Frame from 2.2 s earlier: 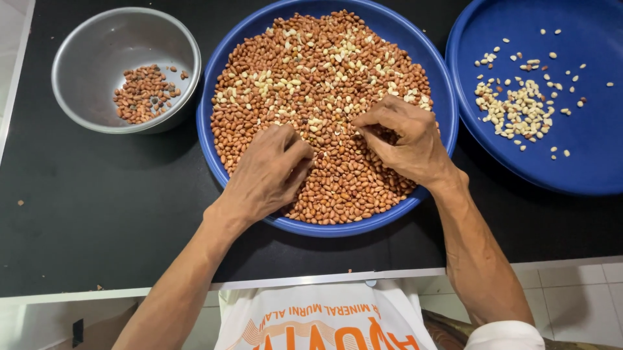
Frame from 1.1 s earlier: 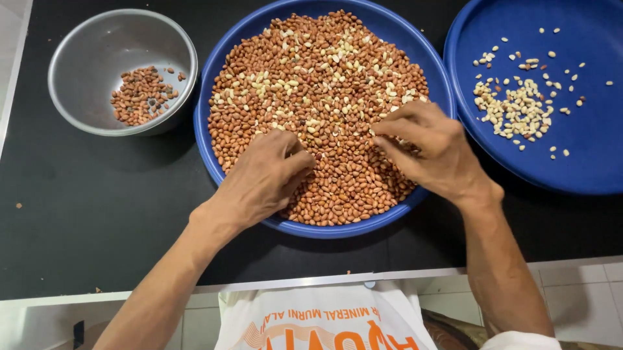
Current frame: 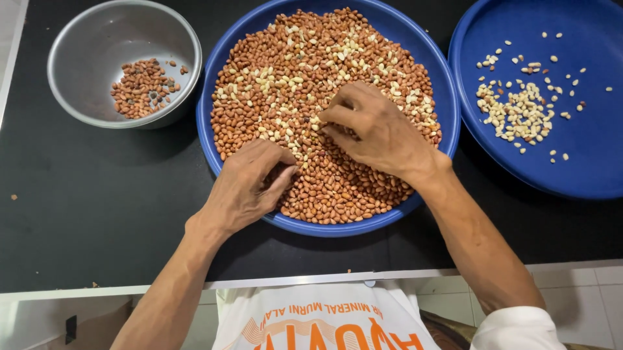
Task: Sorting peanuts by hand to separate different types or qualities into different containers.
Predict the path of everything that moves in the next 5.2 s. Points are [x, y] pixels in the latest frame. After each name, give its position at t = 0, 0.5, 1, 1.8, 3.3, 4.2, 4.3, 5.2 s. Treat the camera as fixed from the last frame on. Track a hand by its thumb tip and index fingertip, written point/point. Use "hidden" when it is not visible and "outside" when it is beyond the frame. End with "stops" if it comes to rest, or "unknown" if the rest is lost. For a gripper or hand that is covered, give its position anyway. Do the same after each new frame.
left hand: [294, 167]/[290, 169] [296, 176]/[302, 172] [181, 105]/[177, 106] [266, 136]/[266, 134] [292, 154]/[289, 156] [287, 151]/[285, 152] [281, 147]/[279, 148] [277, 150]/[282, 148]
right hand: [324, 128]/[325, 122] [317, 131]/[320, 130] [496, 96]/[498, 96] [297, 155]/[300, 147] [343, 158]/[338, 145] [323, 153]/[324, 148] [310, 154]/[312, 150] [320, 144]/[314, 145]

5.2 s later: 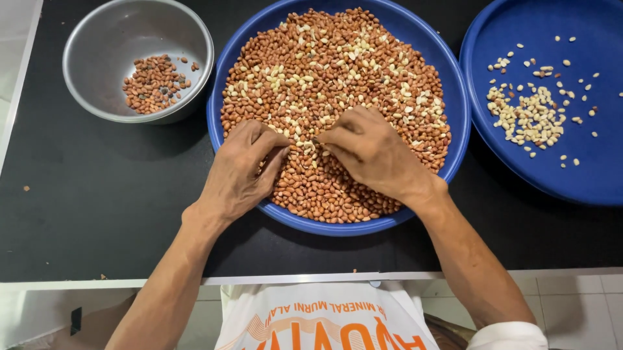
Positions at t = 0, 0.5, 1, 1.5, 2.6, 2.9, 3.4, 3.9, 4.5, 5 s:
left hand: [286, 148]/[291, 145] [286, 149]/[291, 147] [287, 150]/[290, 148] [287, 151]/[290, 148] [318, 141]/[317, 139] [283, 127]/[286, 125] [272, 126]/[283, 118] [106, 60]/[107, 42] [276, 142]/[281, 137] [296, 158]/[299, 156]
right hand: [329, 142]/[323, 144] [354, 136]/[349, 126] [328, 153]/[325, 151] [328, 155]/[332, 155] [332, 158]/[333, 154] [319, 165]/[318, 160] [325, 160]/[325, 160] [562, 95]/[579, 84] [307, 162]/[312, 161] [337, 159]/[334, 155]

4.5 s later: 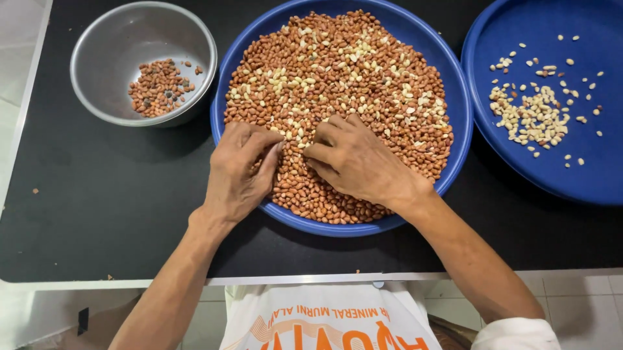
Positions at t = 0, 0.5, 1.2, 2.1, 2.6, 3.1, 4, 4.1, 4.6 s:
left hand: [279, 145]/[283, 139] [299, 160]/[301, 158] [288, 154]/[288, 150] [289, 149]/[282, 155] [159, 81]/[146, 73] [300, 161]/[298, 158] [309, 166]/[307, 163] [315, 165]/[310, 163] [322, 165]/[318, 166]
right hand: [309, 164]/[315, 162] [339, 161]/[336, 157] [377, 152]/[372, 147] [424, 143]/[427, 138] [572, 106]/[578, 98] [322, 172]/[318, 163] [488, 108]/[489, 112] [537, 102]/[534, 104] [507, 104]/[505, 101]

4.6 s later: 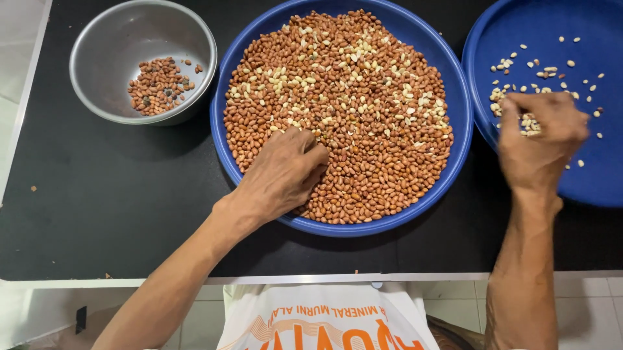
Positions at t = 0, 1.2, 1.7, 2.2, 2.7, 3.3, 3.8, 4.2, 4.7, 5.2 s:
left hand: [322, 163]/[318, 164] [231, 116]/[231, 113] [270, 155]/[268, 151] [267, 151]/[269, 149] [266, 157]/[273, 151] [277, 171]/[282, 168] [286, 176]/[287, 174] [290, 184]/[290, 182] [169, 87]/[171, 88] [242, 126]/[246, 120]
right hand: [509, 103]/[506, 100] [312, 165]/[318, 163] [553, 110]/[555, 110] [318, 164]/[321, 155] [292, 160]/[293, 158] [372, 145]/[367, 137] [373, 134]/[365, 132] [368, 139]/[363, 135] [527, 104]/[525, 100] [333, 164]/[332, 152]

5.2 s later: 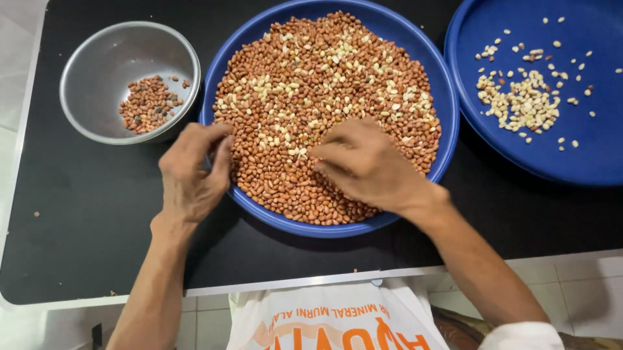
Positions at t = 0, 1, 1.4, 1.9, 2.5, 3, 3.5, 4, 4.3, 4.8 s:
left hand: [226, 138]/[229, 132] [245, 150]/[248, 145] [244, 151]/[246, 146] [244, 150]/[244, 145] [244, 150]/[245, 147] [244, 151]/[245, 147] [245, 152]/[245, 147] [277, 161]/[275, 153] [306, 164]/[304, 157] [300, 162]/[297, 157]
right hand: [318, 167]/[316, 155] [275, 177]/[270, 175] [403, 147]/[398, 142] [449, 145]/[447, 143] [419, 144]/[418, 140] [378, 177]/[374, 170] [401, 195]/[397, 189] [429, 174]/[430, 170] [436, 168]/[443, 166] [396, 177]/[395, 164]

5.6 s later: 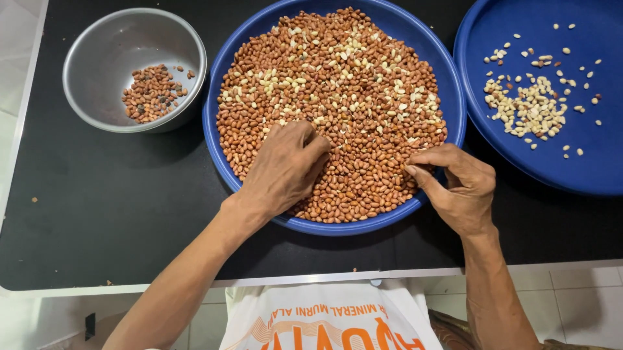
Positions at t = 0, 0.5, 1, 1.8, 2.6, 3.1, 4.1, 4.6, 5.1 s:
left hand: [324, 155]/[327, 152] [242, 124]/[251, 118] [190, 99]/[195, 95] [273, 126]/[273, 118] [335, 184]/[322, 166] [335, 153]/[353, 124] [258, 99]/[267, 92] [271, 109]/[280, 101] [276, 113]/[283, 106]
right hand: [406, 166]/[413, 157] [470, 138]/[475, 139] [480, 121]/[484, 110] [338, 137]/[331, 127] [368, 157]/[357, 151] [380, 144]/[367, 138] [419, 110]/[410, 101] [380, 150]/[365, 144] [368, 167]/[352, 155]

